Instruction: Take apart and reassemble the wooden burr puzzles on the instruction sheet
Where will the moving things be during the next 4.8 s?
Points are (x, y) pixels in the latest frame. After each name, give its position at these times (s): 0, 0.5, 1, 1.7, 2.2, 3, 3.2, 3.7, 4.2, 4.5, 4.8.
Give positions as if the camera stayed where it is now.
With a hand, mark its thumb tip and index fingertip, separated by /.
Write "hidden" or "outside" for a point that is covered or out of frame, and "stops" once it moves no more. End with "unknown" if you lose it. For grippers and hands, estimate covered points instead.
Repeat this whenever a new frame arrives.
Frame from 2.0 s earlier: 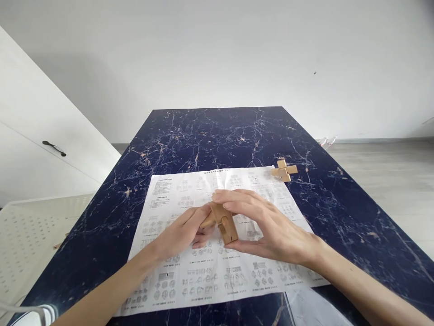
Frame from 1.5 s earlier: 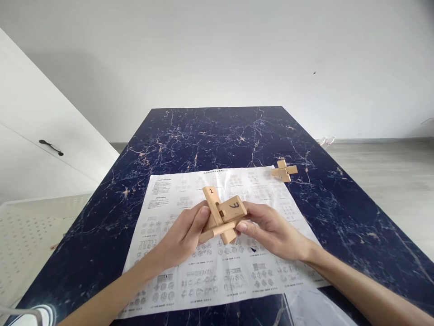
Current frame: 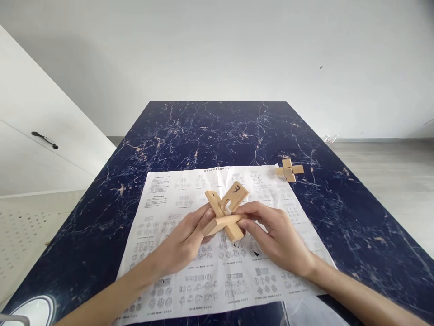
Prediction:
flat-slat wooden burr puzzle: (226, 214) (229, 217) (231, 208) (304, 192) (317, 194) stops
square-block wooden burr puzzle: (289, 170) (289, 170) (289, 170) (289, 170) (289, 170) (288, 167) (287, 169) (287, 163) (268, 158) (234, 188) (219, 215)
left hand: (218, 210)/(227, 229) (222, 217)/(216, 240) (221, 211)/(219, 235) (226, 219)/(219, 232) (212, 205)/(210, 223) (201, 192)/(201, 210) (201, 192)/(200, 211) (201, 190)/(200, 208) (204, 192)/(202, 212) (217, 214)/(209, 197) (227, 241)/(220, 191)
right hand: (239, 220)/(233, 219) (235, 216)/(232, 220) (241, 206)/(236, 208) (315, 196)/(316, 198) (228, 208)/(234, 216) (257, 170)/(276, 164) (262, 168)/(280, 163) (266, 165)/(279, 162) (272, 161)/(275, 177) (248, 185)/(257, 206) (231, 211)/(246, 235)

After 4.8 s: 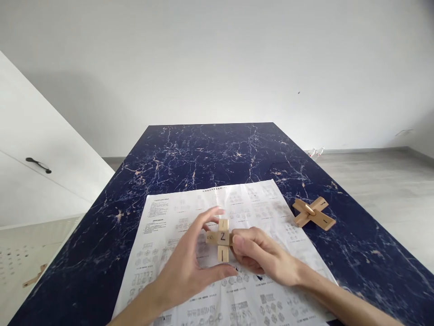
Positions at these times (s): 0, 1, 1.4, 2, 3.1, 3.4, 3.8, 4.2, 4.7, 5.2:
square-block wooden burr puzzle: (222, 239) (222, 243) (222, 246) (220, 245) (219, 250) (218, 253) (220, 235) (216, 239) (219, 241) (214, 236)
left hand: (233, 267)/(222, 213) (238, 272)/(232, 223) (240, 276)/(234, 226) (240, 280)/(229, 228) (224, 247)/(226, 267) (223, 253)/(228, 266) (235, 269)/(221, 208) (234, 264)/(224, 220) (235, 269)/(228, 223) (232, 263)/(224, 220)
right hand: (234, 235)/(251, 259) (228, 251)/(238, 255) (229, 254)/(239, 260) (227, 255)/(236, 262) (231, 257)/(230, 249) (230, 256)/(229, 248) (232, 242)/(238, 246) (230, 242)/(241, 251) (229, 248)/(242, 255) (230, 245)/(230, 253)

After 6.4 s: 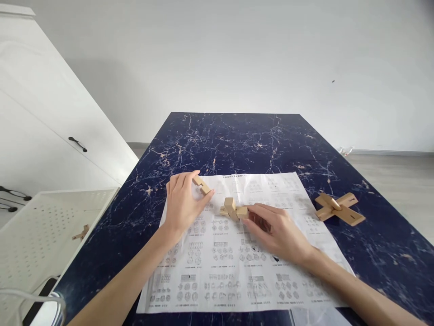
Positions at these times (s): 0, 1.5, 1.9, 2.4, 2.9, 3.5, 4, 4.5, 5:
square-block wooden burr puzzle: (233, 210) (238, 219) (238, 217) hidden hidden hidden hidden hidden hidden
notched wooden block: (202, 186) (185, 189) (185, 189) (185, 189) (185, 189) (185, 189) (188, 191) (172, 197) (174, 196)
notched wooden block: hidden hidden hidden (218, 191) (177, 201) (182, 196) (179, 195) (166, 202) (167, 200)
notched wooden key block: hidden hidden hidden (239, 218) (240, 214) (235, 208) (226, 197) (180, 193) (181, 193)
left hand: (211, 190)/(201, 173) (251, 237)/(247, 200) (252, 236)/(249, 200) (229, 202)/(217, 178) (189, 207)/(175, 192) (194, 198)/(181, 181) (193, 198)/(187, 181) (180, 208)/(170, 188) (180, 207)/(168, 186)
right hand: (247, 219)/(253, 229) (245, 214)/(256, 234) (247, 217)/(252, 232) (244, 220)/(250, 230) (247, 216)/(239, 213) (245, 217)/(239, 210) (232, 205)/(237, 210) (193, 209)/(190, 200) (349, 220)/(342, 207)

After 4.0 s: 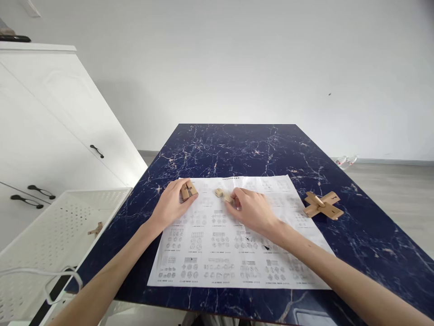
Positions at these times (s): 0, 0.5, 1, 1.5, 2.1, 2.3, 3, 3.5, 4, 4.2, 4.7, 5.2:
flat-slat wooden burr puzzle: (323, 206) (323, 206) (319, 208) (316, 198) (232, 203) (232, 209) (231, 211) (231, 213) (231, 211) (226, 204) (227, 205) (228, 207)
notched wooden block: (192, 188) (179, 193) stops
notched wooden block: (184, 192) (173, 198) (174, 197) stops
notched wooden key block: (224, 195) (186, 191) stops
left hand: (196, 194)/(192, 181) (185, 202)/(178, 186) (185, 203)/(176, 184) (201, 197)/(199, 183) (235, 225)/(227, 179) (236, 231)/(231, 187) (236, 230)/(231, 188) (235, 233)/(230, 189) (233, 228)/(230, 187) (229, 218)/(228, 183) (229, 218)/(230, 187) (230, 219)/(232, 190)
right hand: (229, 201)/(234, 206) (196, 204)/(194, 196) (322, 209)/(320, 201) (318, 204)/(321, 200) (237, 199)/(235, 200) (236, 204)/(232, 204) (237, 205)/(237, 205) (238, 207)/(237, 207) (237, 211)/(237, 202) (233, 216)/(234, 205) (240, 207)/(238, 212) (238, 210)/(237, 215)

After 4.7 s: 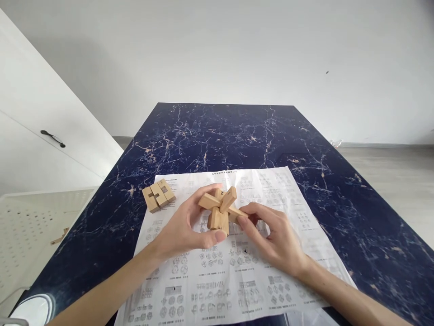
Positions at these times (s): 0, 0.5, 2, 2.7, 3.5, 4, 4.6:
flat-slat wooden burr puzzle: (220, 209) (222, 211) (225, 222) (225, 222) hidden hidden hidden
wooden slat with oval slot: hidden hidden hidden hidden (216, 213) (224, 219) (223, 233)
wooden slat with notched slot: hidden hidden hidden hidden (214, 209) (223, 215) (220, 211)
left hand: (227, 238)/(225, 190) (227, 240)/(227, 193) (235, 260)/(228, 194) (229, 240)/(230, 195) (223, 227)/(219, 179) (232, 237)/(227, 189) (229, 238)/(228, 187)
right hand: (240, 218)/(237, 224) (236, 221)/(234, 227) (242, 231)/(235, 235) (239, 224)/(237, 232) (247, 201)/(244, 202) (240, 224)/(230, 216) (240, 236)/(229, 232)

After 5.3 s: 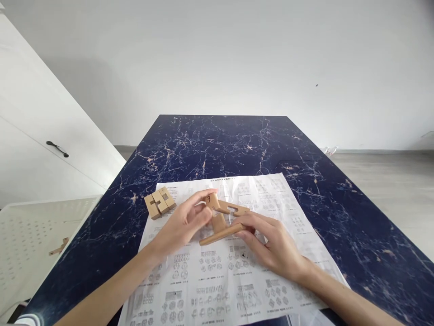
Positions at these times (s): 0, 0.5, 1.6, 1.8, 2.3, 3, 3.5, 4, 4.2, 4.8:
wooden slat with notched slot: (233, 209) (233, 209) (233, 209) (233, 209) (228, 214) (219, 225) (214, 219) (200, 194) (191, 196) (181, 197)
wooden slat with oval slot: (222, 234) (209, 303) (235, 198) (232, 198) (230, 200) (228, 218) (222, 214) (206, 191) (198, 190) (190, 190)
wooden slat with notched slot: (217, 215) (202, 223) (218, 227) (218, 227) (217, 226) (216, 228) (210, 221) (197, 198) (187, 199) (176, 203)
left hand: (216, 214)/(221, 193) (206, 197)/(211, 201) (213, 215)/(212, 214) (213, 214)/(211, 212) (211, 212)/(207, 208) (234, 244)/(229, 206) (228, 227)/(227, 199) (210, 199)/(211, 185) (201, 198)/(201, 183) (192, 204)/(188, 182)
right hand: (238, 231)/(231, 232) (224, 286)/(214, 288) (249, 201)/(257, 213) (248, 203)/(254, 211) (242, 224)/(233, 200) (233, 230)/(225, 217) (234, 230)/(225, 215) stops

